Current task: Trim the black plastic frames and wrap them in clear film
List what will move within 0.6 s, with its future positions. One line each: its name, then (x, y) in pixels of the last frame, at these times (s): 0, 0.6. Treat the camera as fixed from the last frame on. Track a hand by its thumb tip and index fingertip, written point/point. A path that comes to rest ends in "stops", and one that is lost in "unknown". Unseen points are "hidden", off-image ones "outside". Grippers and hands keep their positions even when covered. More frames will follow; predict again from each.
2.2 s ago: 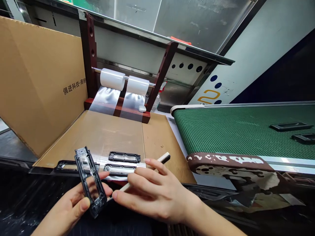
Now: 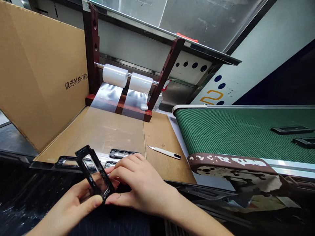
right hand: (99, 207)/(114, 186) (102, 201)/(111, 179)

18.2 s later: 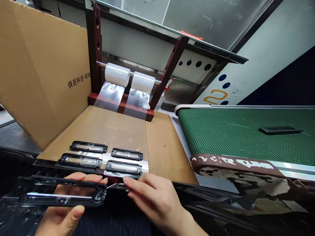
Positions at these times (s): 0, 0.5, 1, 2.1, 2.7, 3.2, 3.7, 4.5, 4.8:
white utility knife: (132, 187) (133, 196) (140, 198) (141, 198) (140, 196) (141, 196) (140, 201) (136, 203) (133, 206)
black plastic frame: (63, 191) hidden hidden (65, 188) (60, 193) (67, 189) (62, 204) (66, 209) (76, 218)
right hand: (132, 191)/(124, 179) (130, 202)/(121, 188) (129, 207)/(116, 191) (127, 205)/(115, 188) (127, 203)/(114, 186) (127, 202)/(115, 186) (121, 204)/(118, 188) (119, 196)/(116, 200) (117, 194)/(115, 195)

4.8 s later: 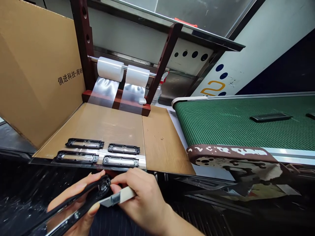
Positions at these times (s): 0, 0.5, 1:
white utility knife: (123, 195) (131, 190) (129, 179)
black plastic frame: (69, 210) (60, 197) (67, 210)
left hand: (99, 191)/(94, 178) (89, 194)/(85, 176) (92, 204)/(88, 185)
right hand: (111, 186)/(110, 187) (115, 192)/(113, 196) (112, 181)/(109, 185)

